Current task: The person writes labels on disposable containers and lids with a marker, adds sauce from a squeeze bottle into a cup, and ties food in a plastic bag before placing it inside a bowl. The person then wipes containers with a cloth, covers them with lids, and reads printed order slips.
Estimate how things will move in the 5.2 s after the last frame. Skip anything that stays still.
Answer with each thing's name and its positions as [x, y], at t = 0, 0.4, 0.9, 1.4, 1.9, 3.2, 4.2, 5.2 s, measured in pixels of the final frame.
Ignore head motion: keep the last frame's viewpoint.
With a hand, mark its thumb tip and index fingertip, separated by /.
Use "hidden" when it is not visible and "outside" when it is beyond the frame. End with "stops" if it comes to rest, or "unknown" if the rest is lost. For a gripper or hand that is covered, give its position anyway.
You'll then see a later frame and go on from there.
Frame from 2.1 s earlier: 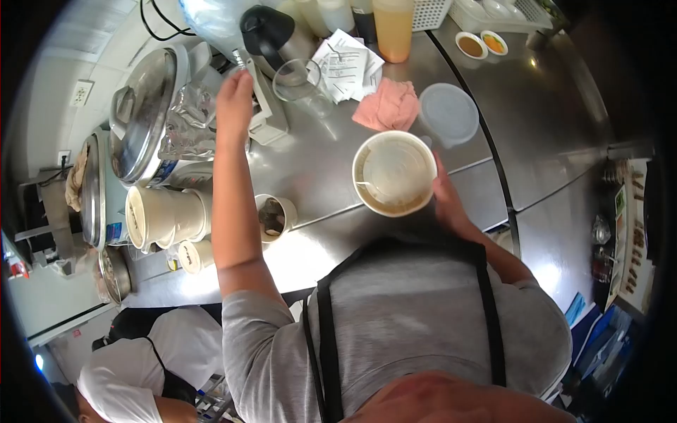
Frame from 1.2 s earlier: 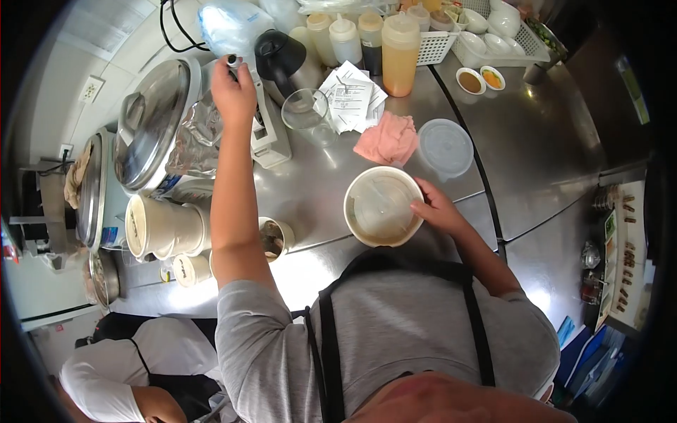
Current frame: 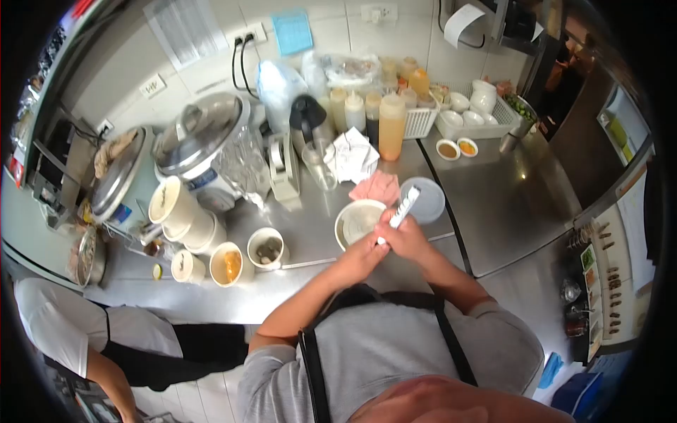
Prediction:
white marker pen: [401, 213] [413, 201] [382, 213] [383, 219] [385, 221] [398, 208] [405, 205] [399, 206]
black marker cap: [332, 233] [310, 237] [328, 240] [329, 240] [328, 240] [328, 241] [329, 241] [343, 239]
left hand: [388, 248]/[390, 246] [319, 230]/[317, 233] [343, 236]/[337, 237] [343, 236]/[337, 237] [343, 236]/[337, 237] [342, 236]/[337, 238] [342, 236]/[336, 238] [355, 238]/[347, 238]
right hand: [378, 227]/[381, 231] [394, 202]/[390, 203] [359, 225]/[365, 223] [359, 231]/[363, 228] [361, 233]/[366, 232] [376, 218]/[382, 217] [384, 216]/[389, 216] [367, 213]/[371, 214]

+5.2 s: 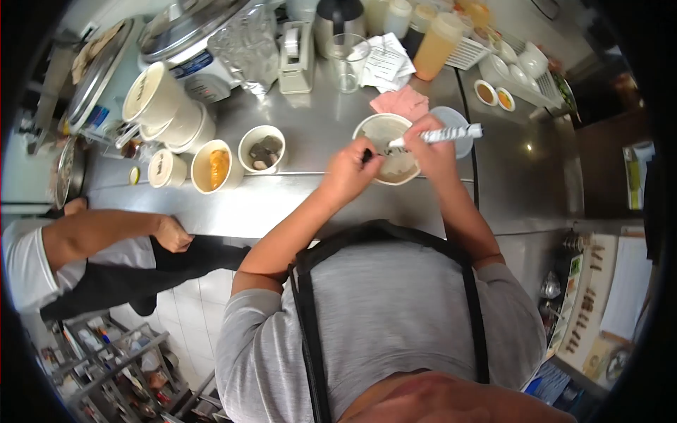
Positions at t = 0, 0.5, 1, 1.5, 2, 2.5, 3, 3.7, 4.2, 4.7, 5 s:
white marker pen: [438, 135] [444, 139] [449, 141] [452, 140] [409, 143] [354, 157] [308, 2] [301, 17] stops
black marker cap: [366, 157] [350, 155] [351, 155] [351, 155] [346, 162] [300, 173] [276, 11] hidden hidden hidden hidden
clear squeeze bottle with white cap: [397, 18] [397, 18] [397, 18] [397, 18] [397, 18] [397, 18] [397, 18] [395, 14] outside [318, 97] [307, 95]
left hand: [381, 159]/[372, 157] [366, 158]/[355, 157] [367, 158]/[356, 157] [368, 158]/[357, 156] [357, 169]/[349, 151] [321, 174]/[313, 159] [266, 189]/[269, 163] [271, 180]/[258, 162] [265, 184]/[243, 176] [237, 207]/[236, 203] [238, 208]/[237, 205]
right hand: [406, 134]/[411, 136] [421, 140]/[427, 143] [428, 140]/[432, 144] [428, 141]/[433, 145] [362, 151]/[373, 147] [325, 128]/[338, 137] outside [383, 13]/[416, 6] outside [307, 116]/[289, 93] [284, 118]/[276, 111]

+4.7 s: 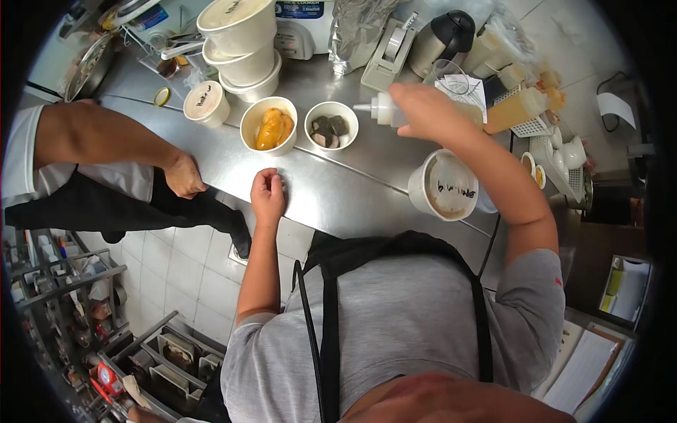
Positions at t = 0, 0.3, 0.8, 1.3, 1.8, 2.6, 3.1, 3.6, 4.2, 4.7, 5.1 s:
clear squeeze bottle with white cap: [423, 112] [418, 106] [385, 81] [377, 78] [512, 47] [492, 68] stops
clear plastic bag: hidden hidden hidden hidden hidden hidden hidden [462, 2] outside outside [398, 205]
right hand: [404, 124]/[398, 94] [382, 115]/[377, 104] [352, 104]/[334, 78] [338, 97]/[323, 67] [504, 33]/[530, 23] outside outside [461, 2]/[463, 0] outside [566, 117]/[571, 122] [497, 222]/[499, 223]

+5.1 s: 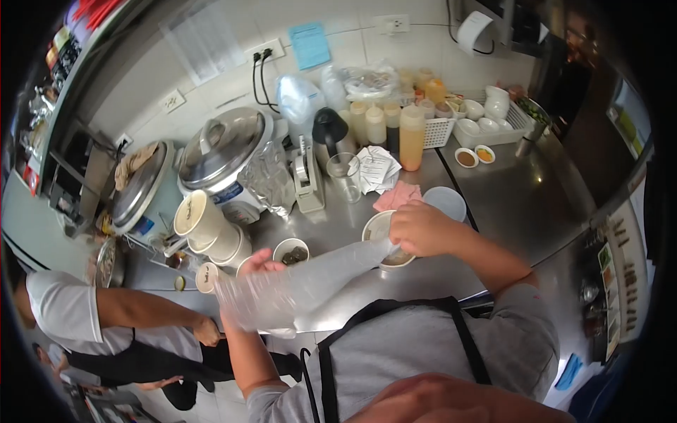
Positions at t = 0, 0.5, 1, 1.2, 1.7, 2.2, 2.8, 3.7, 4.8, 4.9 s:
clear plastic bag: [301, 283] [358, 299] [330, 264] [339, 254] [336, 265] [360, 279] [368, 296] [378, 289] stops
left hand: [238, 275]/[268, 250] [337, 331]/[340, 329] [356, 298]/[358, 294] [343, 295]/[341, 288] [304, 269]/[309, 275] [304, 285]/[308, 283] [331, 293]/[334, 287] [370, 294]/[366, 275] [360, 296]/[365, 291] [360, 301]/[366, 297]
right hand: [404, 242]/[402, 242] [417, 238]/[414, 220] [377, 267]/[372, 256] [401, 242]/[398, 233] [364, 282]/[365, 253] [383, 316]/[378, 309] [379, 327]/[368, 326] [397, 301]/[393, 297] [399, 293]/[399, 293] [400, 282]/[400, 283]

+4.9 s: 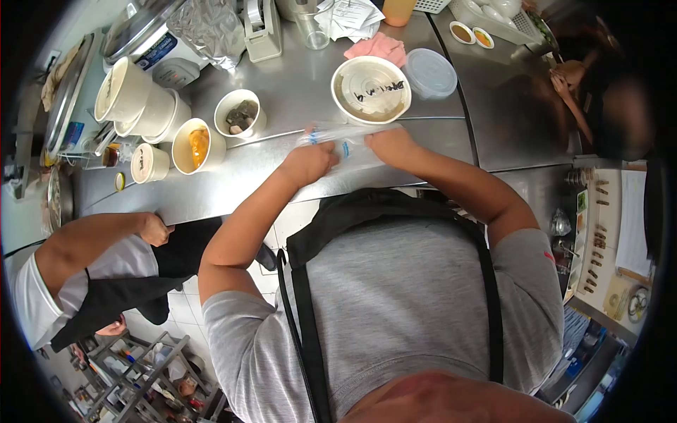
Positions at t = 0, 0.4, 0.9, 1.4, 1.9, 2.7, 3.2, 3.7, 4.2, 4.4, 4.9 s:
large paper bowl with clear lid: [370, 92] [370, 92] [369, 89] [361, 63] [332, 116] [378, 134] stops
clear plastic bag: [349, 148] [366, 152] [338, 157] [338, 143] [315, 156] [346, 108] [349, 112] [354, 92] [349, 99] [358, 99] [386, 118]
left hand: [326, 167]/[333, 163] [337, 171]/[339, 156] [317, 140]/[311, 128] [320, 121]/[311, 120] [305, 116]/[302, 122] [317, 105]/[313, 104] [277, 120]/[275, 137] [237, 65]/[239, 64] [318, 51]/[319, 58] [333, 45]/[336, 49] [295, 65]/[298, 64]
right hand: [375, 147]/[375, 148] [410, 111]/[411, 101] [397, 110]/[392, 86] [413, 82]/[397, 49] [371, 130]/[362, 98] [349, 73]/[348, 63] [393, 88]/[388, 83] [468, 25]/[466, 24] [319, 111]/[317, 105] [336, 113]/[333, 109] [454, 137]/[432, 120]

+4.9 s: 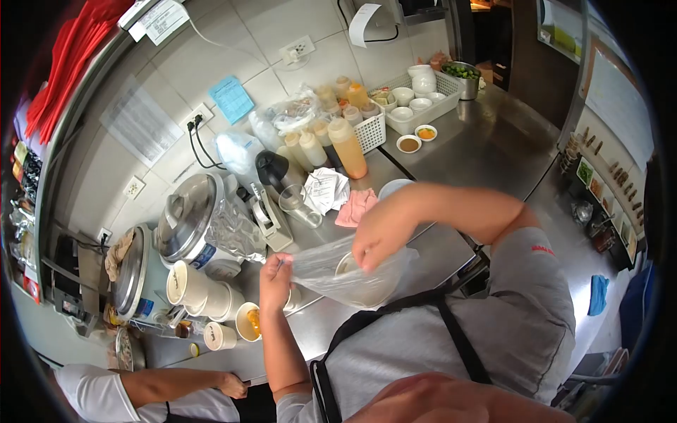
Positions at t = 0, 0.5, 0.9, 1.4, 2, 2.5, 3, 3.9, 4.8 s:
clear plastic bag: [347, 273] [364, 278] [357, 278] [358, 265] [377, 259] [378, 256] [379, 269] [384, 251] [388, 242]
left hand: [290, 261]/[291, 259] [358, 274]/[359, 265] [360, 279]/[350, 263] [354, 254]/[351, 246] [374, 258]/[372, 250] [376, 259]/[378, 247] [383, 257]/[385, 247] [383, 253]/[381, 243] [390, 252]/[393, 240]
right hand: [378, 267]/[368, 262] [345, 284]/[336, 277] [347, 284]/[335, 270] [348, 272]/[341, 259] [367, 220]/[361, 215] [377, 213]/[372, 207] [390, 260]/[371, 255] [394, 234]/[387, 219] [391, 255]/[377, 232]

